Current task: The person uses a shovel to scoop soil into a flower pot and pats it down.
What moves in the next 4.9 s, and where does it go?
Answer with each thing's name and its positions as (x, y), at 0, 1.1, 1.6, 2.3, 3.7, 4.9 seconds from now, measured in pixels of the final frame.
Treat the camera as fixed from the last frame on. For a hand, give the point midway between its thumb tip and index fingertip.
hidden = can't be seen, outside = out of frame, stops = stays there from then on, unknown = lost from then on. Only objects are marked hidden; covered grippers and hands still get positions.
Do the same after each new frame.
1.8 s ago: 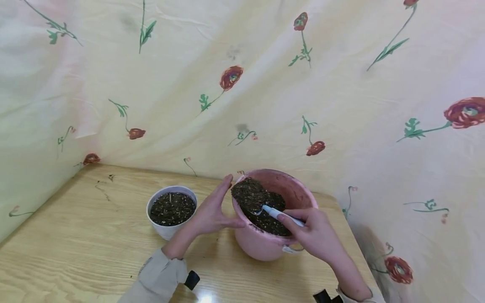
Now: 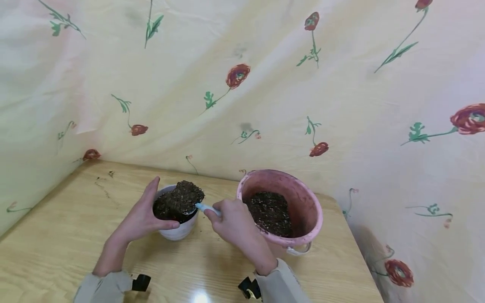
small light blue garden shovel: (197, 205) (198, 206) (200, 200) (203, 203) (223, 197) (288, 207)
right hand: (219, 218) (215, 209) (220, 203) (224, 194) (245, 197) (313, 210)

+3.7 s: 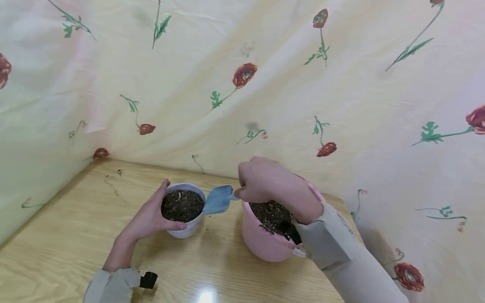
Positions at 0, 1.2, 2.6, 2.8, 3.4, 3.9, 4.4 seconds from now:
small light blue garden shovel: (229, 197) (295, 207) (279, 204) (278, 206) (279, 217) (280, 212) (286, 207)
left hand: (184, 201) (236, 205) (268, 204) unknown
right hand: (251, 197) (320, 211) (297, 206) (296, 210) (298, 220) (300, 215) (308, 212)

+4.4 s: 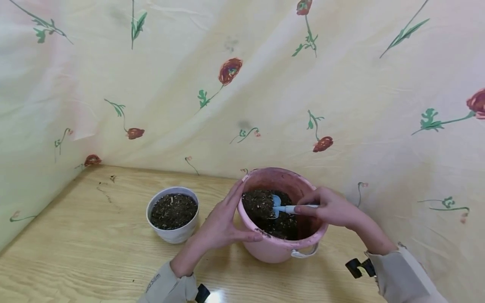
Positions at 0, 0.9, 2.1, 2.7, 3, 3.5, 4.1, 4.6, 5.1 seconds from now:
small light blue garden shovel: (279, 208) (288, 202) (281, 207) (261, 207) (248, 207) (220, 206) (191, 210) (186, 213) (186, 209)
left hand: (261, 206) (261, 208) (255, 206) (234, 205) (219, 203) (189, 198) (174, 205) stops
right hand: (302, 213) (315, 212) (305, 216) (286, 216) (271, 216) (243, 216) (215, 223) (207, 223) (208, 220)

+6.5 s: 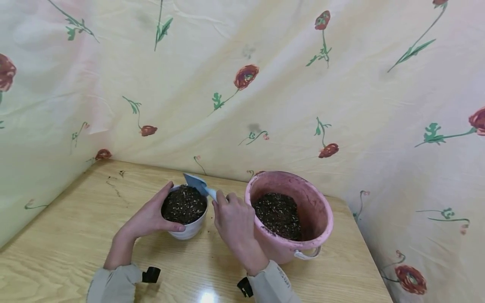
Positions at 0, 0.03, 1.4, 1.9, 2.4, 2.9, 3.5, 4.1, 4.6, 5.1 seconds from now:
small light blue garden shovel: (205, 189) (205, 189) (230, 183) (270, 187) (290, 200) (291, 218) (290, 225) (288, 223) (293, 212) (295, 210)
left hand: (186, 204) (186, 204) (207, 198) (244, 201) (265, 202) stops
right hand: (224, 198) (224, 197) (251, 195) (292, 197) (313, 209) (320, 224) (314, 226) (309, 225) (319, 223) (322, 223)

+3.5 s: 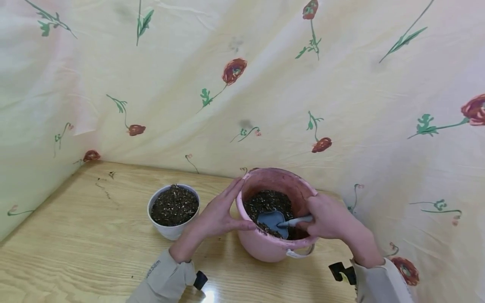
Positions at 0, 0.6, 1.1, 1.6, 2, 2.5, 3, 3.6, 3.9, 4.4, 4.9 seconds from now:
small light blue garden shovel: (282, 224) (280, 221) (285, 210) (287, 208) (287, 205) (271, 203) (238, 198) (200, 202) (190, 205) (188, 203) (192, 192)
right hand: (306, 224) (301, 223) (311, 221) (314, 221) (313, 220) (295, 218) (261, 211) (222, 216) (211, 219) (205, 217) (210, 204)

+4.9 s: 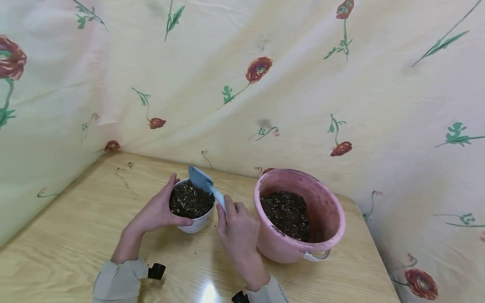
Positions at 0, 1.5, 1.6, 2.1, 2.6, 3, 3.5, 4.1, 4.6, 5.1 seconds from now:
small light blue garden shovel: (211, 189) (200, 208) (200, 208) (202, 204) (195, 203) (204, 207) (205, 207) (209, 203) (214, 197) (211, 195)
right hand: (229, 202) (220, 221) (218, 221) (220, 213) (215, 212) (226, 213) (227, 209) (233, 205) (234, 202) (231, 203)

